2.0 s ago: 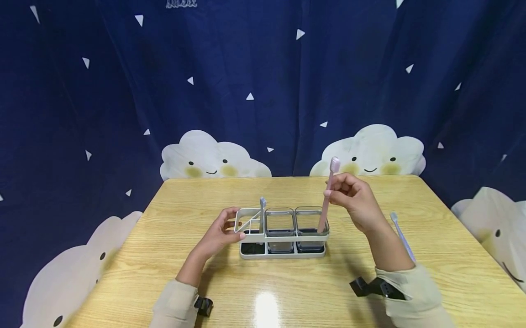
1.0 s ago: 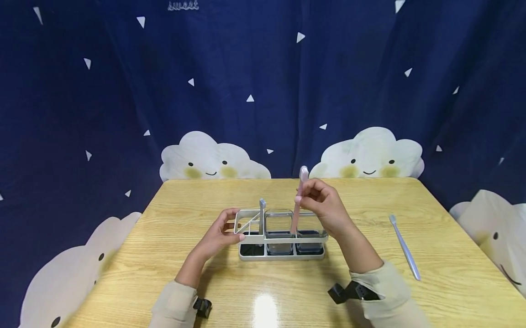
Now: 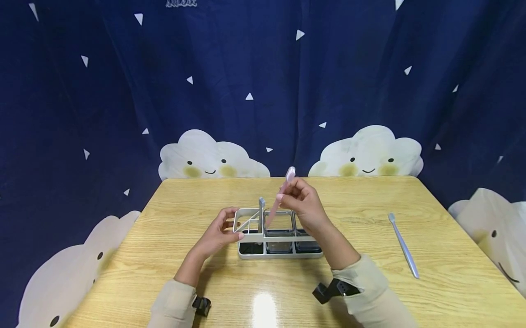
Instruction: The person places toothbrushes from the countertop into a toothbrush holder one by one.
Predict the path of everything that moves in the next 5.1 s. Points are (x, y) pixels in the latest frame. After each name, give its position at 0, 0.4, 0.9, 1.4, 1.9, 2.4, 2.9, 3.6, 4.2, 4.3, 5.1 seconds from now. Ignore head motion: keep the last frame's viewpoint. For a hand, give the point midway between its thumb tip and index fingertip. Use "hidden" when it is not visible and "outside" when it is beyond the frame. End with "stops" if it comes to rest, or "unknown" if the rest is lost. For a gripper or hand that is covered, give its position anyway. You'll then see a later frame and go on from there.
pink toothbrush: (279, 198) (272, 204) (267, 209) (264, 217) (261, 223) (260, 224) (261, 225) (262, 230) stops
right hand: (283, 195) (275, 200) (270, 204) (266, 212) (263, 219) (263, 219) (267, 220) (277, 214) (291, 216) (294, 215) (315, 210)

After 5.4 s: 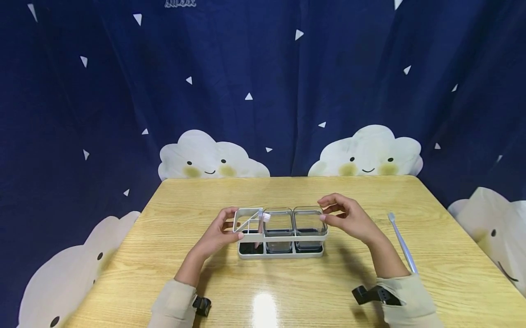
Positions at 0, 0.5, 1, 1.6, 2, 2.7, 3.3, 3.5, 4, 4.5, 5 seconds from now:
right hand: (322, 210) (337, 209) (350, 210) (364, 210) (376, 211) (393, 217) (401, 223) (401, 225) (400, 231) stops

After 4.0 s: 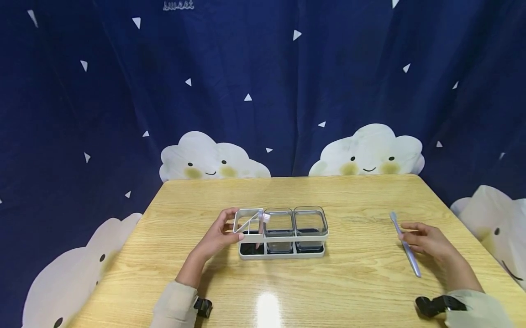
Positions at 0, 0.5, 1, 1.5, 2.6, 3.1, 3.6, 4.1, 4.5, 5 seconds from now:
light blue toothbrush: (405, 244) (407, 245) (407, 246) (406, 245) (404, 244) (401, 244) (403, 244) (401, 240) (400, 237) (398, 232)

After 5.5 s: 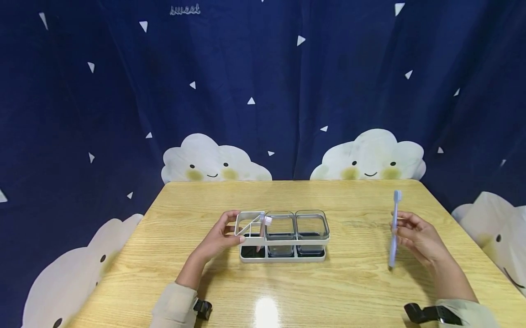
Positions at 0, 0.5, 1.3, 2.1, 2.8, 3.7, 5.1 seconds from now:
light blue toothbrush: (394, 230) (387, 226) (372, 212) (357, 198) (331, 189) (309, 188) (267, 201)
right hand: (395, 222) (388, 218) (374, 206) (360, 197) (334, 188) (313, 186) (268, 197)

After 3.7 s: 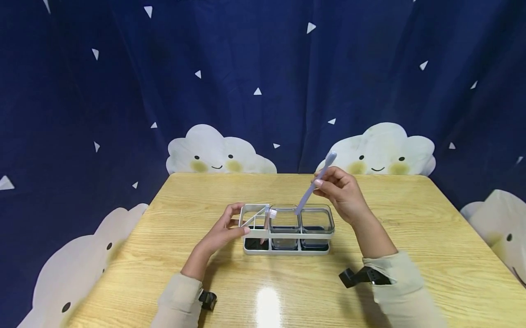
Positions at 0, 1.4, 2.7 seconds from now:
light blue toothbrush: (316, 183) (271, 195) (262, 210)
right hand: (319, 181) (273, 191) (263, 208)

